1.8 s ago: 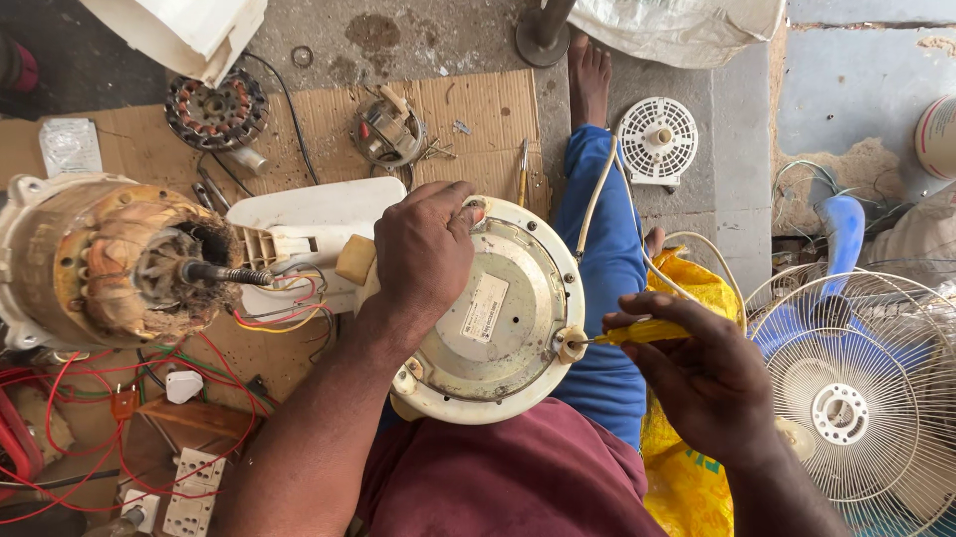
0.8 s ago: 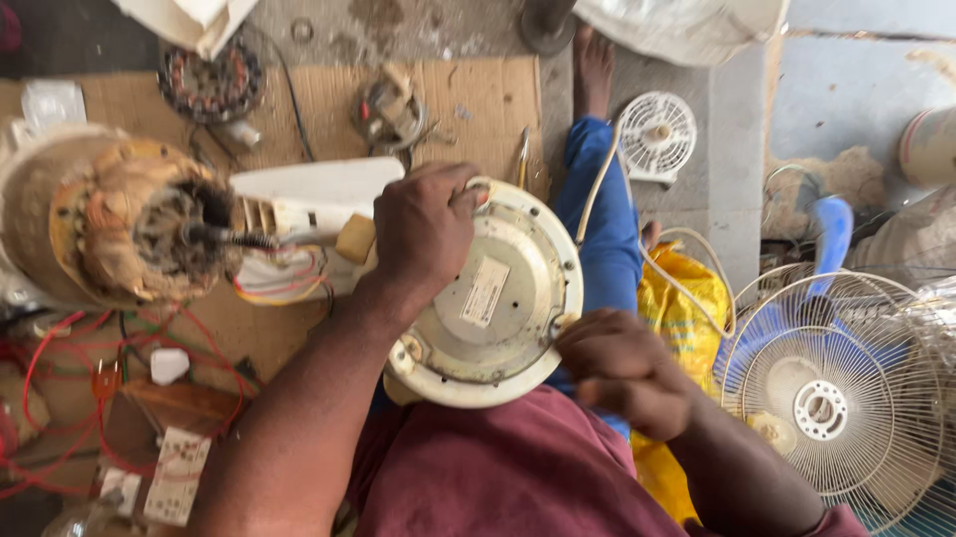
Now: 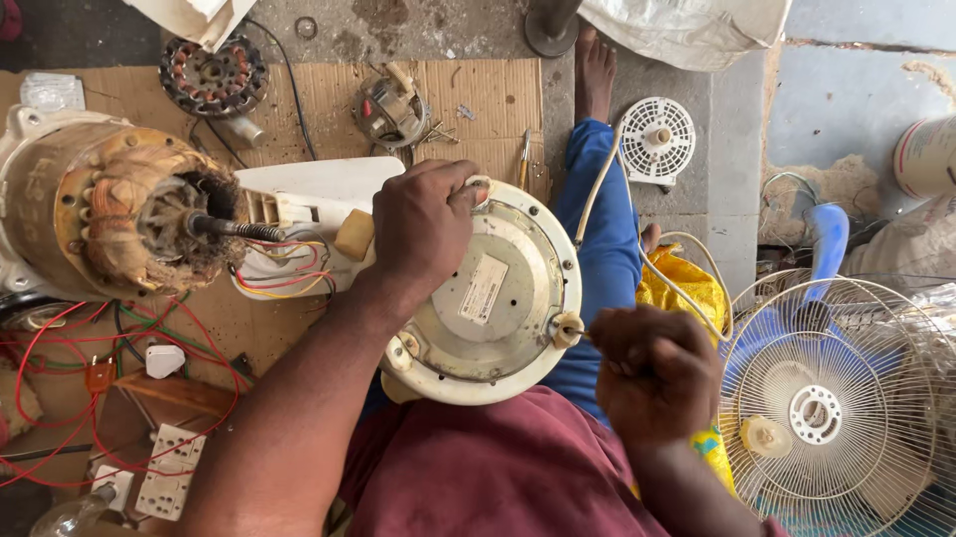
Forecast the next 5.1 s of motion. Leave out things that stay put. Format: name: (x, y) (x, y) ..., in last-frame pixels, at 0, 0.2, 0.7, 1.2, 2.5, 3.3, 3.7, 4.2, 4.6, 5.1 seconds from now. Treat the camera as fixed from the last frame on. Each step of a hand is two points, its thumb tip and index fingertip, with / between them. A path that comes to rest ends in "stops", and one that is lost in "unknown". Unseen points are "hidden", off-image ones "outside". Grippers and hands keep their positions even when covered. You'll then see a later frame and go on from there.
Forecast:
yellow-handled screwdriver: (589, 336) (589, 336) (590, 337) (592, 337) hidden hidden (630, 328) (603, 335) (596, 332) (617, 339)
right hand: (668, 343)/(637, 348) (632, 365)/(623, 376) (650, 336)/(614, 344) (662, 313)/(629, 312) (658, 351)/(641, 374) (649, 319)/(643, 336) (605, 333)/(639, 334) (615, 357)/(616, 341) (603, 352)/(590, 340) (596, 360)/(603, 294)

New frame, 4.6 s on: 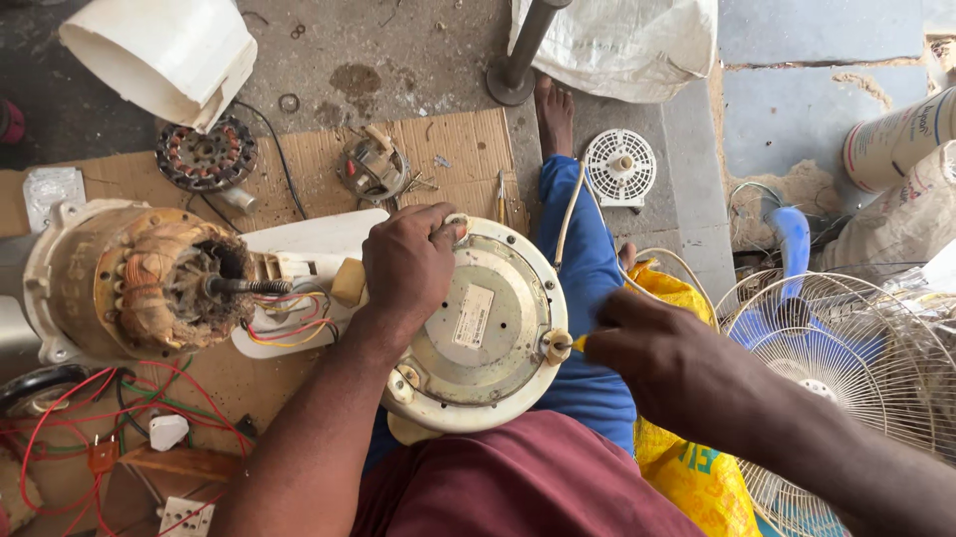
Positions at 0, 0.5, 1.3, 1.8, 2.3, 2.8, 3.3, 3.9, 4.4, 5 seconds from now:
yellow-handled screwdriver: (586, 345) (606, 349) (598, 353) (605, 347) (587, 349) (635, 306) (627, 301) (544, 243) (531, 270) (614, 411)
left hand: (459, 227)/(451, 209) (461, 231)/(454, 209) (461, 227)/(458, 211) (458, 228)/(452, 213) (461, 224)/(454, 208) (462, 233)/(461, 219) (463, 237)/(463, 219) (470, 245)/(472, 226) (469, 242)/(471, 221) (467, 238)/(467, 216)
right hand: (594, 362)/(581, 352) (589, 371)/(589, 309) (617, 377)/(598, 350) (588, 373)/(580, 322) (550, 376)/(572, 332) (624, 330)/(623, 269) (659, 281)/(669, 245) (561, 242)/(586, 230) (525, 282)/(529, 259) (638, 426)/(622, 400)

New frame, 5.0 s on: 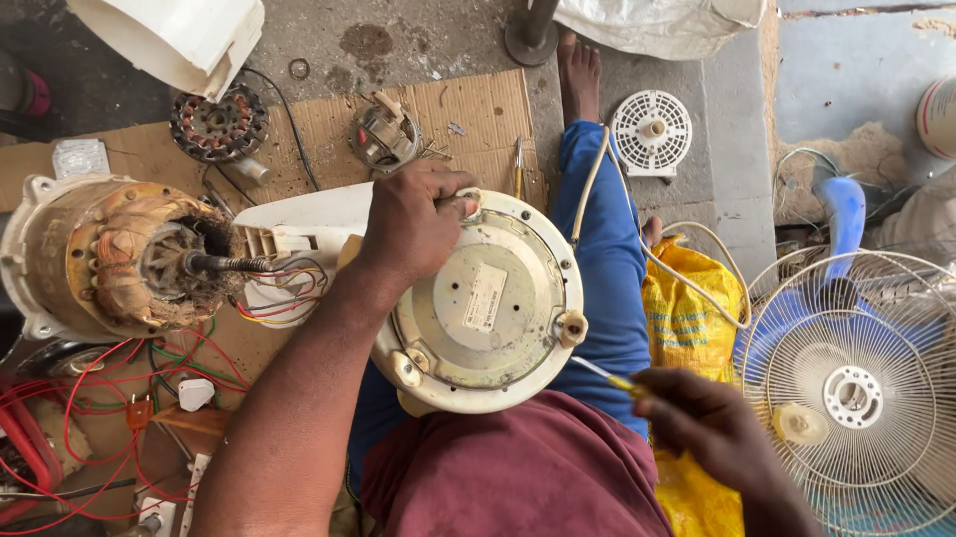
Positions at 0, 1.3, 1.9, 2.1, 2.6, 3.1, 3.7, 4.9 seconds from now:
yellow-handled screwdriver: (627, 386) (576, 373) (687, 331) (667, 318) (645, 313) (640, 313) (618, 325) (617, 319)
left hand: (473, 205)/(473, 182) (464, 199)/(462, 178) (461, 195)/(462, 175) (464, 198)/(468, 172) (462, 197)/(466, 174) (461, 198)/(466, 172) (460, 203)/(465, 171) (428, 168)/(422, 169)
right hand: (652, 403)/(637, 375) (566, 393)/(578, 359) (717, 355)/(770, 285) (698, 331)/(738, 276) (669, 327)/(681, 296) (670, 332)/(689, 285) (659, 350)/(666, 316) (637, 351)/(649, 310)

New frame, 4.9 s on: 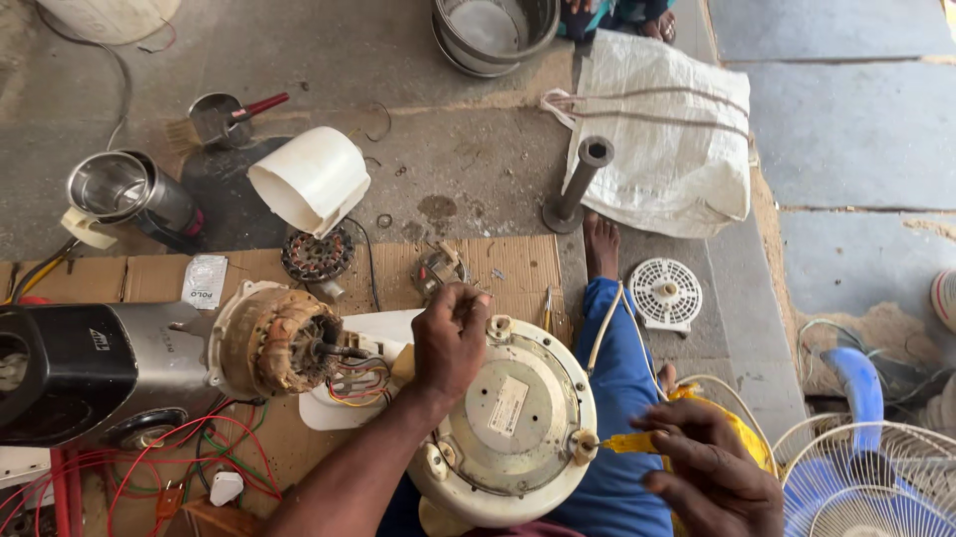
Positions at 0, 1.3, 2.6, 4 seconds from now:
yellow-handled screwdriver: (630, 443) (529, 534) (633, 456) (651, 440)
left hand: (482, 300)/(477, 300) (468, 492)/(446, 439) (453, 488)/(434, 442) (455, 447)/(452, 440)
right hand: (649, 476)/(657, 437) (517, 499)/(507, 448) (590, 461)/(596, 435) (607, 444)/(609, 429)

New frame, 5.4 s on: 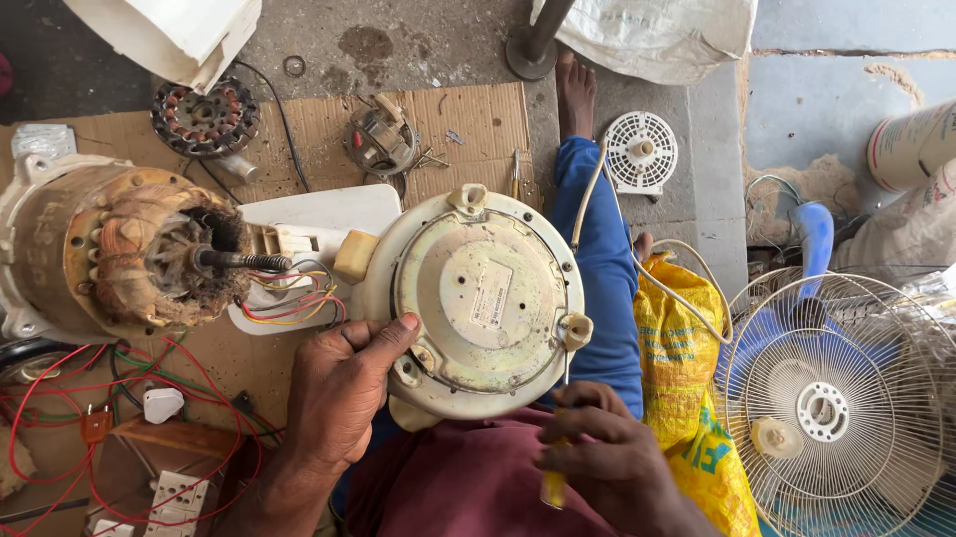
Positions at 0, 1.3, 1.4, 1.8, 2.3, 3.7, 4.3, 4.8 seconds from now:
yellow-handled screwdriver: (559, 433) (600, 176) (582, 174) (549, 185) (567, 175) (615, 330) (614, 329) (605, 333)
left hand: (407, 322)/(416, 342) (407, 336)/(409, 336) (410, 336)/(412, 340) (417, 339)/(416, 345) (421, 336)/(415, 341) (413, 328)/(406, 363) (409, 323)/(407, 351) (409, 322)/(410, 349)
right hand: (548, 469)/(539, 459) (617, 178)/(656, 142) (586, 176)/(623, 141) (562, 185)/(584, 164) (583, 175)/(602, 140) (563, 358)/(572, 325) (565, 354)/(575, 328) (559, 360)/(570, 316)

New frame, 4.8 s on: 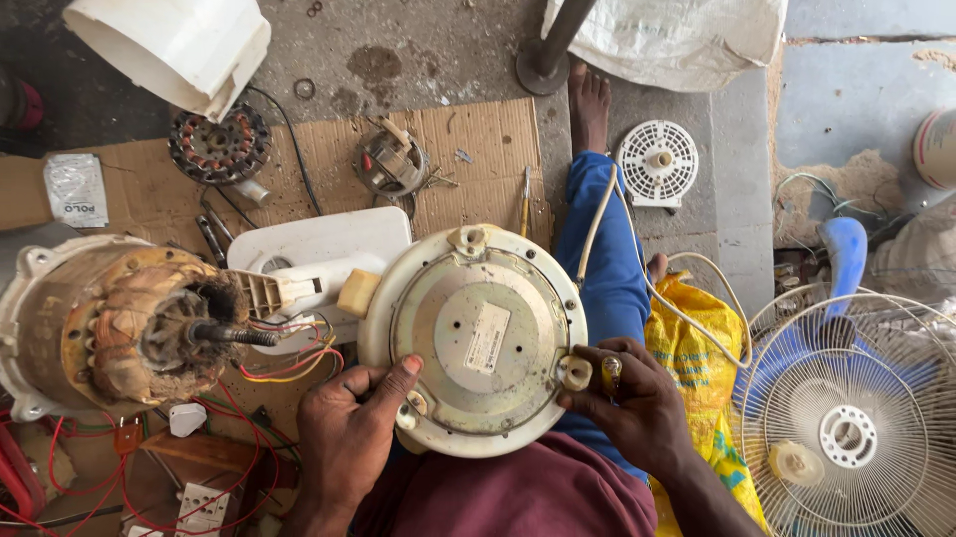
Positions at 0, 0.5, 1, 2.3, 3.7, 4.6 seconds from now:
yellow-handled screwdriver: (611, 376) (621, 379) (672, 292) (574, 306) (569, 310) (562, 297)
round cream appliance with metal base plate: (475, 342) (476, 340) (476, 337) (470, 340) (465, 341) (461, 327)
right hand: (563, 402)/(575, 357) (565, 404)/(577, 362) (667, 315)/(724, 247) (631, 280)/(629, 313) (672, 275)/(632, 319) (684, 292)/(651, 333)

